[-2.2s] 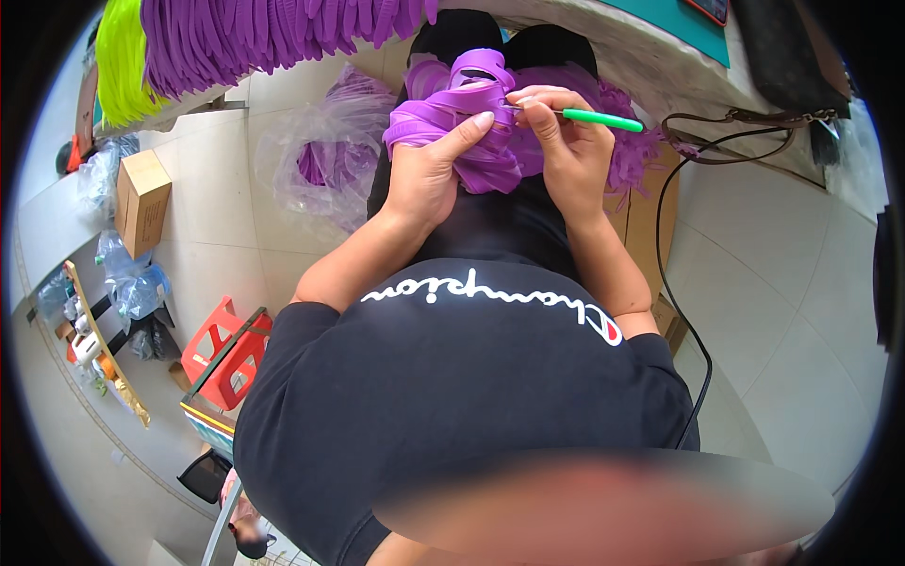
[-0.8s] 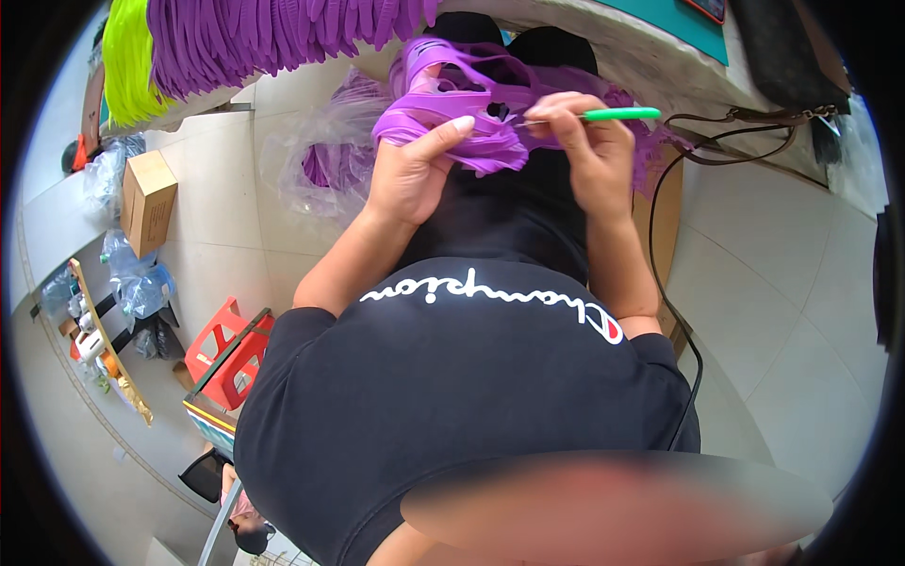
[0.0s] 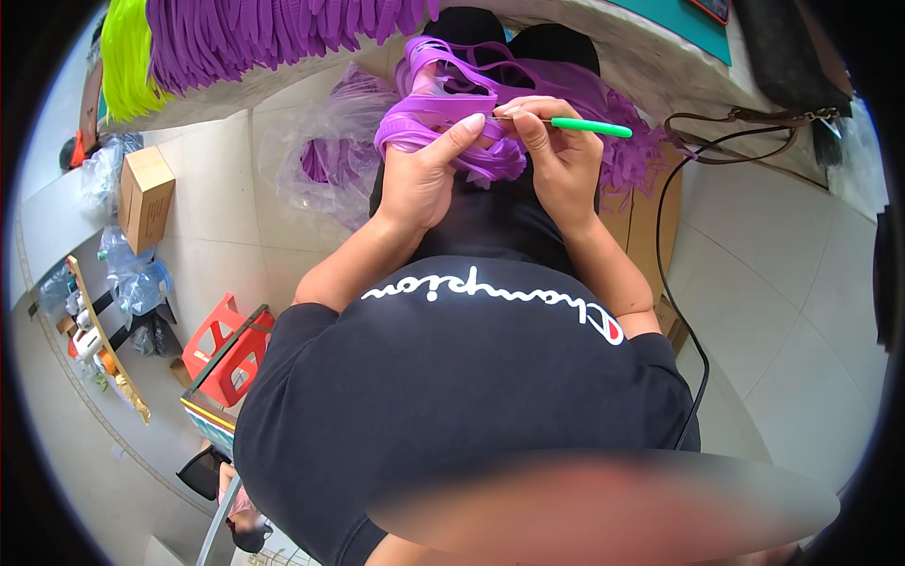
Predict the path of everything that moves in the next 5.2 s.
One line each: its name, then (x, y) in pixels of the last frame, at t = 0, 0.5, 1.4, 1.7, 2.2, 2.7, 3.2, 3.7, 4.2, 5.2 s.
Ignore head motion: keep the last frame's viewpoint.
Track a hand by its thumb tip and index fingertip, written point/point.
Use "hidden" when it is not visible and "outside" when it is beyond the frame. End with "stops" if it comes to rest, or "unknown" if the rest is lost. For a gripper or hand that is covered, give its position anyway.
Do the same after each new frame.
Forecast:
bundle of purple rubber straps: (467, 113) (467, 110) (481, 101) (480, 105) (480, 110) (471, 111) (469, 108) (478, 103) (486, 99) (471, 107)
green-handled pick tool: (577, 125) (561, 144) (768, 174) (662, 98) (584, 107) (599, 120) (600, 127) (736, 157) (811, 244) (576, 111)
left hand: (478, 119)/(447, 69) (476, 116)/(440, 66) (401, 101)/(388, 76) (443, 125)/(436, 92) (498, 137)/(495, 105) (494, 127)/(484, 97) (490, 123)/(482, 98) (460, 107)/(443, 72) (405, 97)/(401, 84) (459, 110)/(456, 89)
right hand: (521, 119)/(514, 113) (512, 120)/(509, 111) (745, 155)/(743, 161) (622, 94)/(604, 100) (548, 121)/(535, 130) (558, 116)/(537, 111) (553, 118)/(534, 110) (715, 119)/(713, 111) (801, 217)/(793, 225) (532, 106)/(514, 105)

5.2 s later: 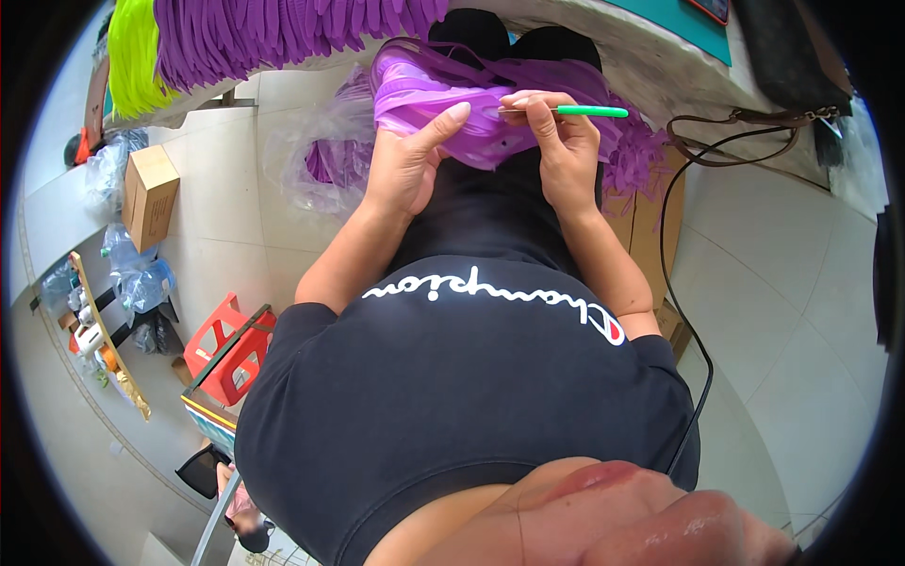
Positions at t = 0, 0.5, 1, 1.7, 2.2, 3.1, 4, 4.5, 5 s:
green-handled pick tool: (577, 110) (575, 114) (735, 153) (571, 121) (659, 117) (646, 136) (620, 130) (589, 129) (786, 208)
left hand: (462, 110)/(458, 89) (471, 107)/(469, 92) (431, 97)/(421, 78) (470, 107)/(469, 89) (454, 101)/(448, 81) (432, 100)/(413, 73) (457, 121)/(456, 103) (490, 127)/(490, 104) (425, 107)/(416, 89)
right hand: (533, 105)/(516, 105) (534, 107)/(516, 104) (703, 98)/(695, 94) (519, 109)/(512, 104) (623, 93)/(611, 89) (629, 96)/(626, 100) (581, 117)/(567, 115) (531, 121)/(524, 117) (776, 172)/(771, 167)

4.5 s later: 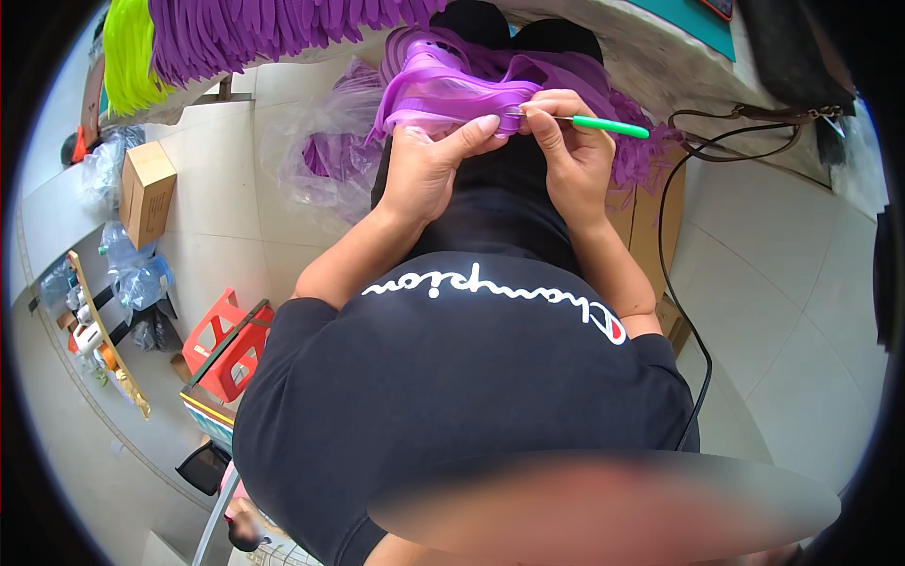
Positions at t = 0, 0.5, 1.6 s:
bundle of purple rubber straps: (478, 93) (472, 83) (539, 103)
green-handled pick tool: (594, 123) (788, 206) (733, 224)
left hand: (492, 119)/(492, 96) (425, 99)/(416, 81) (309, 88)/(350, 61)
right hand: (534, 114)/(527, 110) (779, 169)/(774, 164) (710, 155)/(724, 189)

